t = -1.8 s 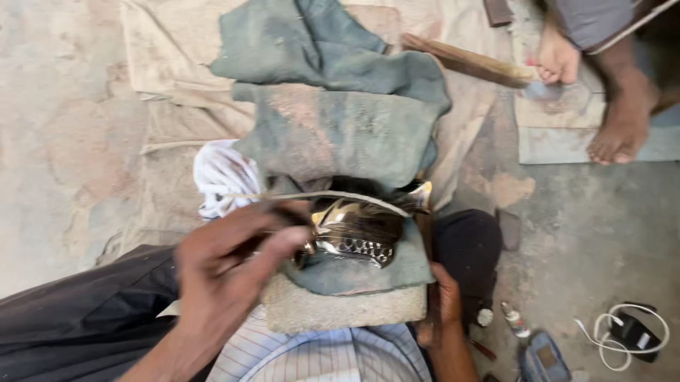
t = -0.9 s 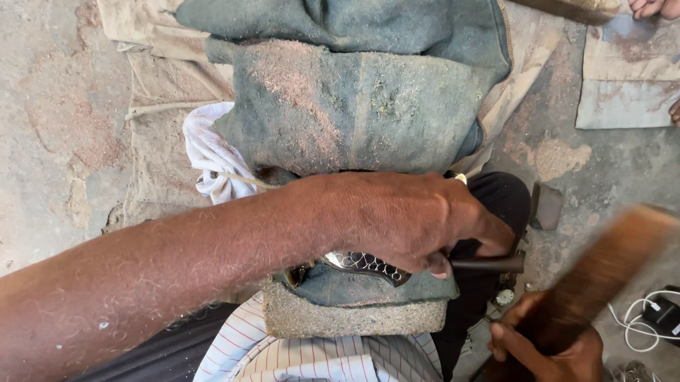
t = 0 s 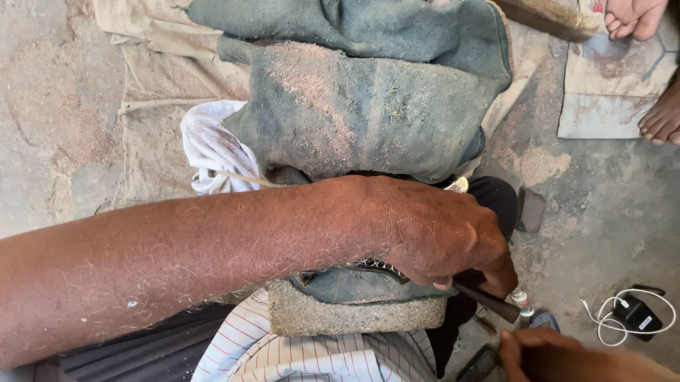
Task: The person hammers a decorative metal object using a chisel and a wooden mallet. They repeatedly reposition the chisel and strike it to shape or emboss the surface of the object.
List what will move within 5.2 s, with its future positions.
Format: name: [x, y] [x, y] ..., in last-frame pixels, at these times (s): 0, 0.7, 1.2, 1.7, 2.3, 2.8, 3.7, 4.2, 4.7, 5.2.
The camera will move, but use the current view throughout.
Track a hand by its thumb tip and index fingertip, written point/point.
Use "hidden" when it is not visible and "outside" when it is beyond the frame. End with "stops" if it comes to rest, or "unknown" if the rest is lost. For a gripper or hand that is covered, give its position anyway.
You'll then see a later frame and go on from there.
dark metal chisel: [486, 299] [438, 249] [449, 272] [448, 284] [440, 285] [338, 200] [338, 177] [328, 171] [360, 201] [360, 203]
flat wooden mallet: [526, 313] [503, 294] [585, 331] [609, 349] [554, 313] [480, 294] [479, 273] [483, 279] [572, 232] [532, 60]
left hand: [458, 285]/[518, 300] [411, 270]/[446, 236] [419, 296]/[470, 263] [411, 296]/[470, 273] [428, 297]/[448, 288] [362, 227]/[350, 187] [358, 199]/[344, 172] [347, 196]/[333, 168] [370, 237]/[354, 212] [378, 236]/[357, 199]
right hand: [517, 327]/[536, 337] [475, 307]/[481, 288] [526, 325]/[547, 303] [536, 331]/[550, 320] [478, 325]/[493, 320] [458, 294]/[449, 296] [469, 279]/[461, 284] [472, 286]/[454, 284] [525, 273]/[534, 251] [560, 160]/[561, 142]

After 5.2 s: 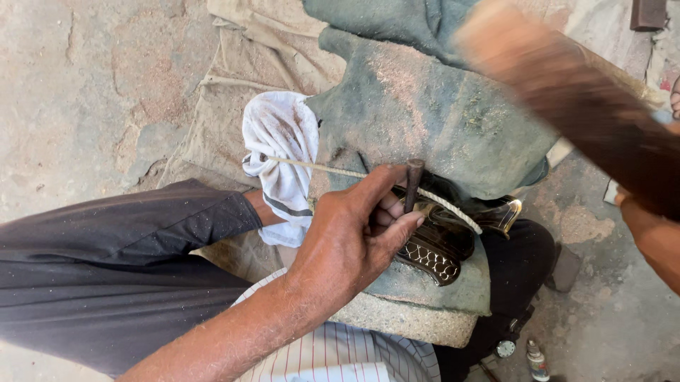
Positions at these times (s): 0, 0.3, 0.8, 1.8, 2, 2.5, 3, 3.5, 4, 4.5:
dark metal chisel: [411, 189] [418, 196] [440, 194] [440, 198] [428, 192] [428, 190] [445, 212] [461, 248] [462, 229] [465, 269]
flat wooden mallet: [590, 111] [512, 167] [654, 278] [643, 162] [639, 150] [625, 277] [619, 274] [577, 327] [580, 319] [571, 355]
left hand: [421, 223]/[409, 185] [426, 225]/[415, 187] [429, 230]/[442, 177] [431, 227]/[449, 186] [420, 226]/[436, 175] [416, 224]/[440, 178] [423, 239]/[460, 192] [431, 262]/[489, 236] [433, 247]/[482, 208] [427, 272]/[508, 272]
right hand: [604, 213]/[607, 196] [594, 190]/[571, 165] [593, 264]/[599, 240] [599, 256]/[623, 223] [605, 244]/[620, 209] [556, 295]/[583, 266] [545, 326]/[562, 293] [497, 361]/[524, 346] [503, 350]/[528, 335] [502, 377]/[526, 363]

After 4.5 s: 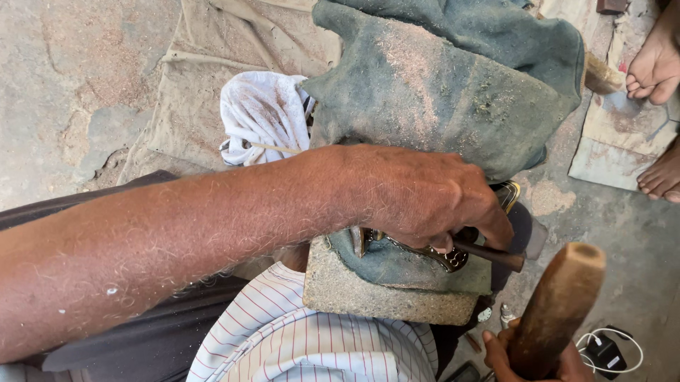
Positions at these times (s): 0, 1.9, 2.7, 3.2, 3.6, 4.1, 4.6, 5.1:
dark metal chisel: [486, 253] [437, 192] [470, 212] [465, 221] [463, 202] [441, 187] [411, 182] [435, 196]
flat wooden mallet: [552, 316] [557, 271] [579, 245] [598, 247] [543, 204] [550, 162] [523, 101] [648, 246]
left hand: [450, 258]/[524, 253] [423, 207]/[453, 187] [447, 234]/[484, 200] [443, 238]/[485, 211] [451, 224]/[484, 184] [428, 216]/[443, 177] [414, 217]/[402, 193] [437, 219]/[442, 190]
right hand: [494, 341]/[514, 327] [498, 299]/[514, 271] [542, 295]/[563, 274] [533, 290]/[552, 257] [561, 269]/[566, 232] [574, 242]/[574, 201] [595, 175]/[567, 137] [602, 189]/[604, 187]

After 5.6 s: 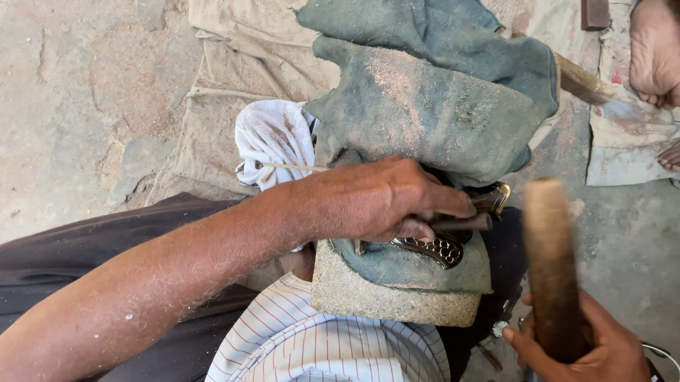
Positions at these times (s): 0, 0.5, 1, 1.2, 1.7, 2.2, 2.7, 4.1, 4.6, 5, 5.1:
dark metal chisel: [458, 224] [459, 243] [453, 255] [451, 264] [436, 195] [448, 213] [437, 214] [437, 226] [409, 188] [469, 221] [474, 233]
flat wooden mallet: [552, 274] [616, 305] [542, 316] [594, 344] [614, 316] [585, 228] [551, 215] [585, 328] [563, 302] [594, 276] [609, 298]
left hand: [438, 245]/[475, 211] [432, 262]/[486, 235] [424, 267]/[479, 257] [421, 264]/[471, 261] [428, 222]/[447, 187] [433, 238]/[463, 198] [426, 239]/[446, 194] [422, 254]/[455, 211] [413, 214]/[428, 180] [450, 242]/[478, 214] [450, 250]/[485, 225]
right hand: [523, 338]/[540, 307] [519, 337]/[543, 317] [535, 328]/[539, 327] [517, 331]/[529, 322] [551, 311]/[570, 298] [567, 287]/[586, 260] [574, 271]/[579, 248] [562, 291]/[587, 272] [552, 282]/[577, 262] [556, 320]/[578, 285] [524, 336]/[551, 302]

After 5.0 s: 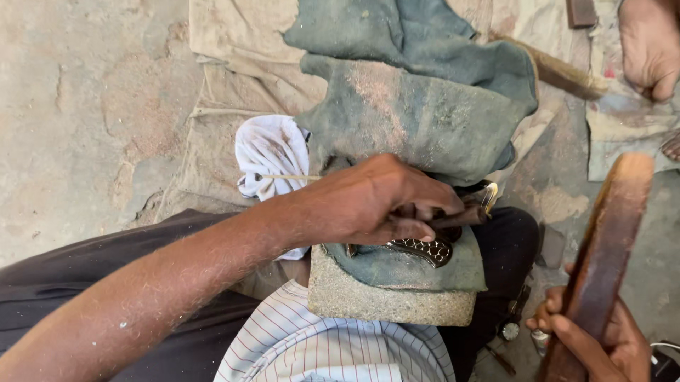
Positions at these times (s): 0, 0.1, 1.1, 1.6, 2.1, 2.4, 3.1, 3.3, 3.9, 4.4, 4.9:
dark metal chisel: [455, 220] [461, 231] [465, 255] [460, 245] [405, 147] [362, 180] [400, 206] [360, 216] [349, 184] [339, 187] [385, 348]
flat wooden mallet: [597, 271] [613, 292] [596, 372] [608, 360] [580, 303] [493, 339] [472, 355] [458, 359] stops
shiny engraved metal vase: [427, 242] [427, 242] [427, 242] [427, 242] [427, 242] [427, 242] [427, 242] [427, 242] [424, 240] [436, 281] [406, 254]
thin white rope: [303, 177] [303, 177] [303, 177] [303, 177] [303, 177] [303, 177] [303, 177] [303, 177] [400, 186] [386, 208] [312, 262]
left hand: [436, 241]/[464, 212] [439, 249]/[472, 223] [433, 254]/[484, 247] [429, 255]/[481, 239] [394, 198]/[410, 146] [365, 212]/[366, 174] [403, 240]/[400, 204] [368, 250]/[362, 225] [354, 201]/[361, 180] [348, 216]/[343, 195] [357, 351]/[376, 324]
right hand: [563, 319]/[584, 281] [530, 336]/[556, 300] [510, 356]/[522, 362] [532, 344]/[545, 348] [527, 319]/[537, 305] [480, 329]/[489, 315] [468, 327]/[480, 310] [516, 278]/[519, 262] [479, 193]/[479, 201] [513, 223]/[513, 217] [485, 197]/[497, 190]

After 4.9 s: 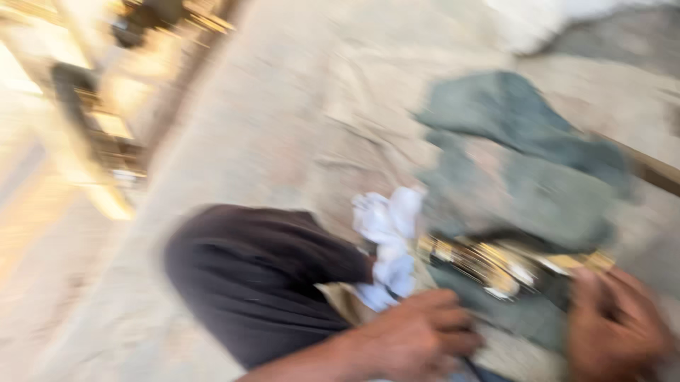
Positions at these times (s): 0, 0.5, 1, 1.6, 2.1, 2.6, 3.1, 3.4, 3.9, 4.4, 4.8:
dark metal chisel: [471, 366] [446, 361] [421, 355] hidden hidden [414, 316] [407, 233] [376, 221] [413, 226] [404, 225] [406, 219]
shiny engraved metal vase: [508, 271] [485, 267] [488, 241] [448, 241] [433, 245] [442, 249] [455, 248] [438, 253] [492, 269] [484, 273] [491, 258]
thin white rope: [423, 271] [410, 273] [395, 276] [404, 284] [403, 286] [402, 248] [470, 241] [453, 231] [485, 239] [484, 237] [484, 226]
left hand: [444, 364]/[464, 342] [410, 329]/[434, 299] [432, 340]/[446, 325] [441, 356]/[458, 347] [454, 356]/[464, 350] [447, 323]/[440, 298] [426, 238]/[431, 220] [401, 214]/[388, 215] [441, 231]/[433, 225] [433, 233]/[436, 223] [435, 224]/[432, 208]
right hand: [579, 258]/[591, 254] [586, 263]/[630, 260] [617, 194]/[648, 194] [411, 183]/[401, 173] [489, 294]/[494, 259] [501, 305]/[495, 279] [533, 270]/[519, 260] [508, 293]/[522, 264] [536, 342]/[565, 300] [537, 345]/[542, 315] [557, 320]/[567, 283]

